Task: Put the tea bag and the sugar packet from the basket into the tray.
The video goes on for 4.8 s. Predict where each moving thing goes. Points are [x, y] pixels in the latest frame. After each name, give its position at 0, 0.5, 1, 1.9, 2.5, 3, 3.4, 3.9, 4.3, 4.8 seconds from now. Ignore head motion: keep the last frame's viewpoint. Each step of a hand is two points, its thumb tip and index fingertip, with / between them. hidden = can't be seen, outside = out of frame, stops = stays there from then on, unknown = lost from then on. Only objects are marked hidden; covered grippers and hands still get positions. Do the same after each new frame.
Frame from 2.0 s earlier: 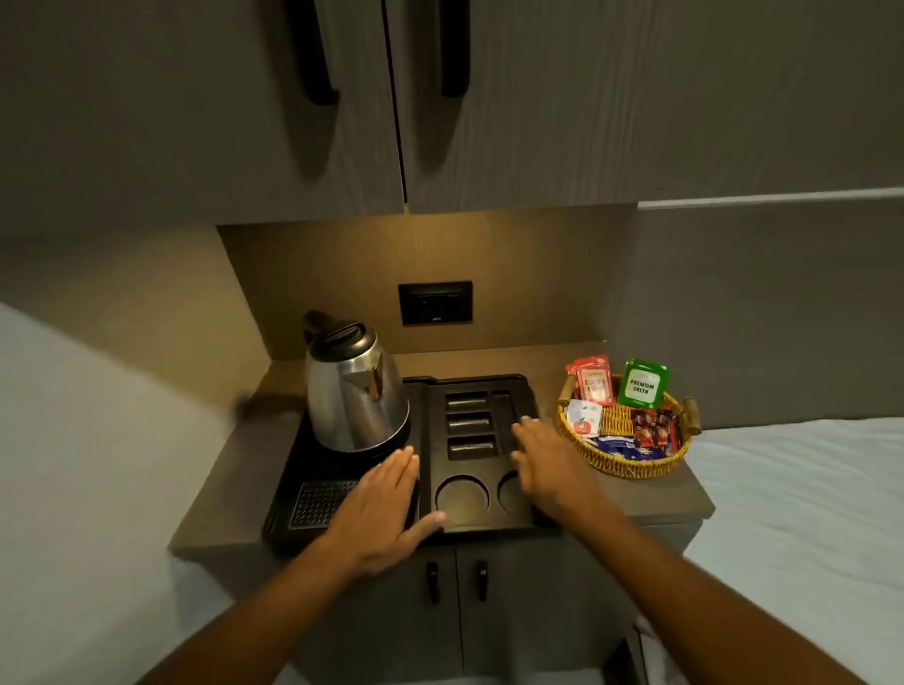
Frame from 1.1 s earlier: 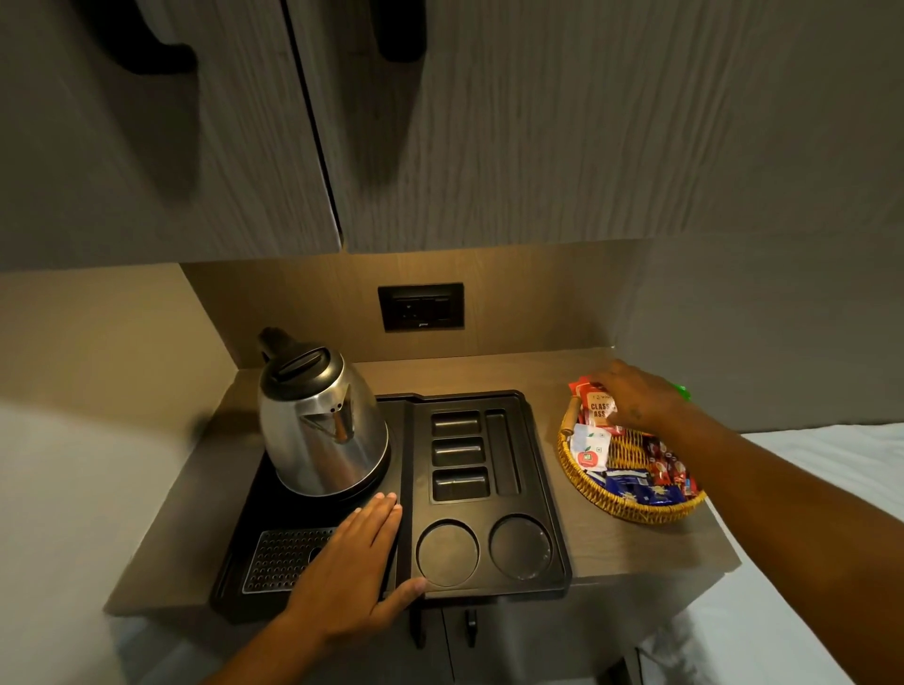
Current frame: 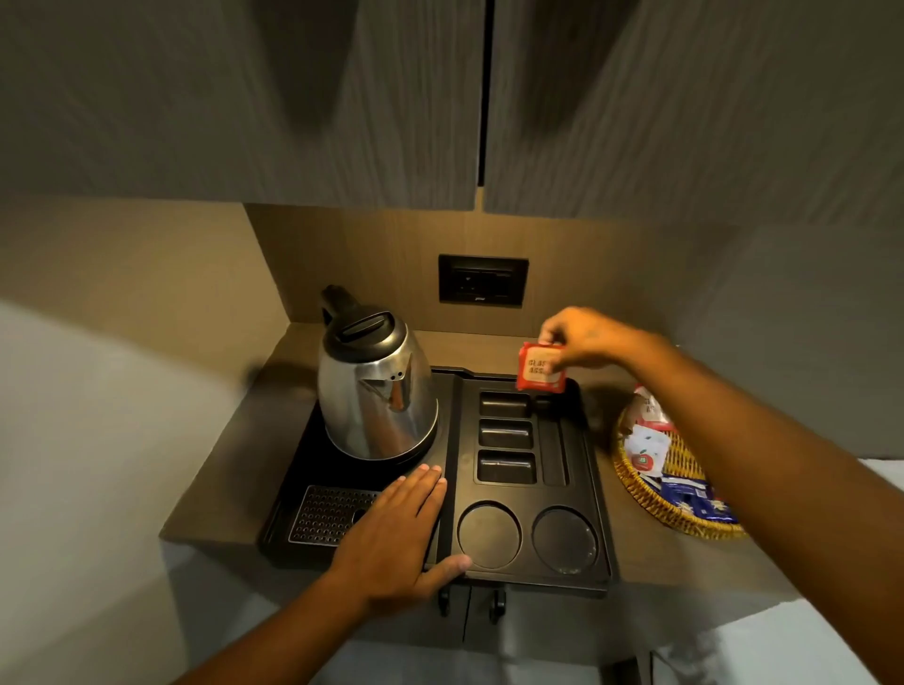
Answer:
red Classic Assam tea bag: [541, 367] [501, 389] [504, 377] stops
green Premium Green tea bag: [741, 413] [741, 413] [718, 413] [563, 387] [506, 415] stops
white sugar packet: [647, 451] [647, 451] [647, 451] [647, 451] [647, 451] [645, 456] [555, 431] [506, 458] stops
blue sachet: [686, 493] [686, 493] [686, 493] [686, 493] [686, 493] [686, 493] [684, 491] [682, 489] [680, 486] [674, 442]
right hand: [550, 369]/[543, 356] [510, 396]/[507, 380] [705, 419]/[729, 382] [564, 386]/[557, 373] [595, 391]/[596, 363] [649, 459]/[649, 450] [557, 435]/[562, 427] [600, 456]/[592, 424] [680, 514]/[665, 476] [663, 461]/[670, 445]

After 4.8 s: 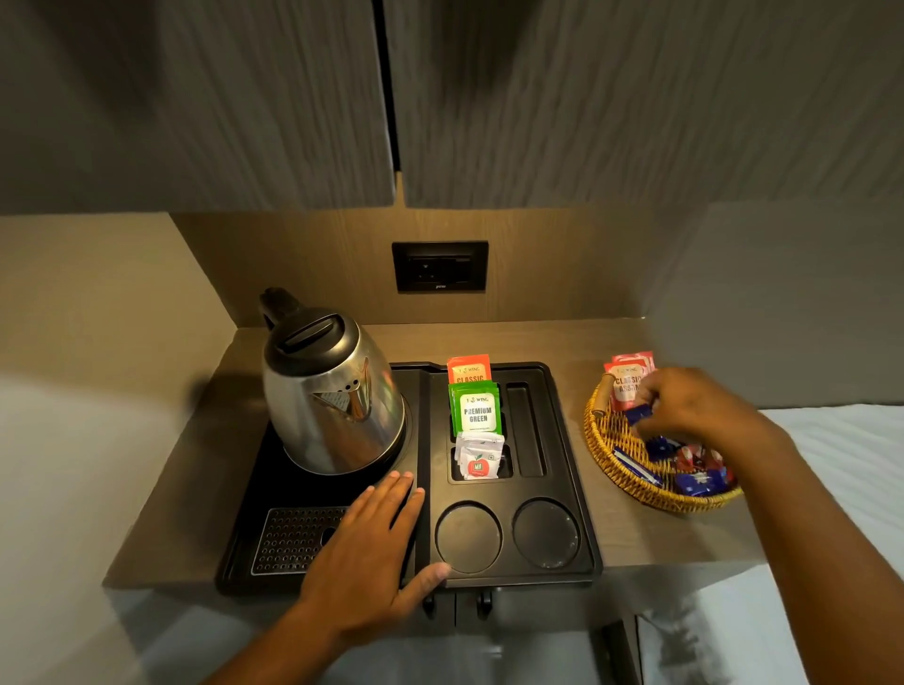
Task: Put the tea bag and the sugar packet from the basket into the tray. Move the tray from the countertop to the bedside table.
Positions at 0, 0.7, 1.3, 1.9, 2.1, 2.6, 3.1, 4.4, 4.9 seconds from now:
red Classic Assam tea bag: [469, 370] [469, 370] [469, 370] [469, 370] [469, 370] [469, 370] [469, 370] outside hidden
green Premium Green tea bag: [476, 410] [476, 410] [476, 410] [476, 410] [476, 410] [476, 410] [476, 410] outside hidden
white sugar packet: [479, 456] [479, 456] [479, 456] [479, 456] [479, 456] [479, 456] [479, 456] outside hidden
blue sachet: [647, 425] [521, 407] [522, 401] [522, 401] [522, 401] [522, 401] [522, 401] outside hidden
red coffee sachet: [689, 458] [689, 458] [676, 450] [672, 441] [670, 443] [562, 411] [526, 436] outside hidden
black tray: [420, 470] [420, 470] [420, 470] [420, 470] [420, 470] [420, 470] [420, 470] [792, 669] hidden
steel electric kettle: [332, 393] [332, 393] [332, 393] [332, 393] [332, 393] [332, 393] [332, 393] [702, 459] hidden
left hand: [445, 561]/[420, 483] [445, 559]/[421, 481] [445, 559]/[420, 486] [445, 562]/[421, 481] [445, 562]/[421, 480] [446, 560]/[422, 483] [391, 531]/[386, 498] [549, 482]/[518, 533] outside
right hand: [636, 441]/[642, 424] [505, 395]/[518, 388] [670, 430]/[684, 434] [660, 434]/[684, 433] [656, 428]/[682, 432] [555, 398]/[560, 410] [546, 430]/[562, 439] outside unknown

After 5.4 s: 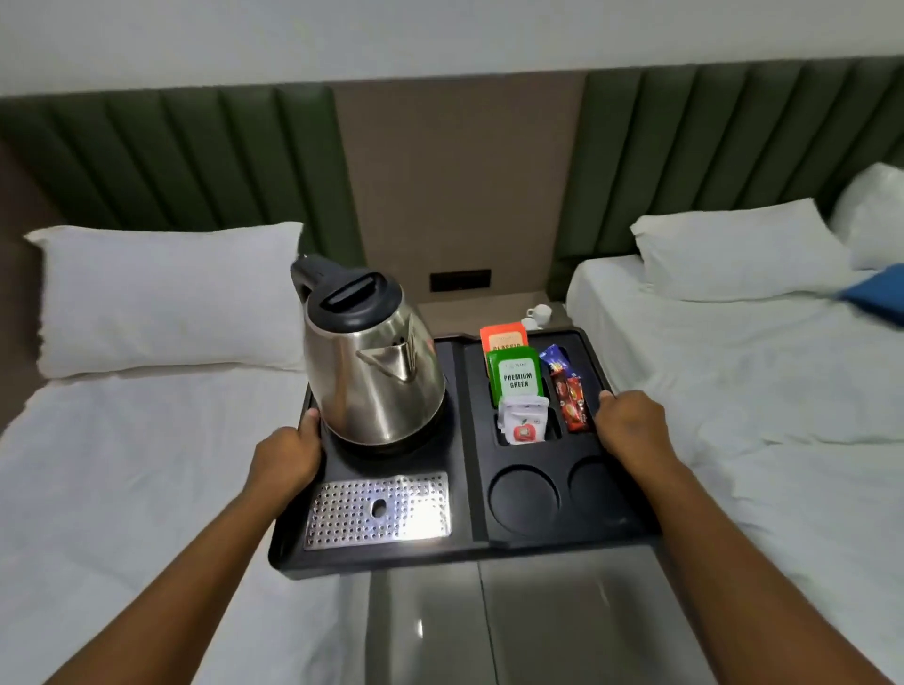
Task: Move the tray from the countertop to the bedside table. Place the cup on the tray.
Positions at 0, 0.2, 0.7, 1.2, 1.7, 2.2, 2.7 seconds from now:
red Classic Assam tea bag: [504, 339] [503, 283] [478, 287] [470, 303] stops
green Premium Green tea bag: [516, 376] [511, 310] [482, 300] [473, 313] stops
white sugar packet: [523, 419] [515, 341] [486, 317] [476, 326] stops
blue sachet: [557, 360] [541, 297] [498, 293] [486, 308] stops
red coffee sachet: [572, 401] [551, 330] [504, 309] [491, 320] stops
black tray: [463, 446] [473, 353] [463, 320] [457, 330] stops
steel electric kettle: [371, 360] [410, 285] [429, 289] [428, 303] stops
white cup: [530, 323] [530, 323] [530, 323] [530, 323] [532, 325] [534, 327] [483, 340]
white cup: [541, 314] [541, 314] [541, 314] [541, 314] [541, 314] [539, 313] [508, 316]
left hand: [309, 407]/[305, 454] [357, 322]/[359, 363] [401, 313]/[400, 330] [405, 326]/[401, 338] [408, 330]/[402, 337] [533, 328]/[527, 314] [487, 340]/[484, 326]
right hand: [608, 391]/[610, 416] [576, 324]/[576, 344] [516, 307]/[517, 314] [504, 322]/[505, 325] [516, 311]/[517, 313] [534, 320]/[538, 307] [504, 323]/[504, 310]

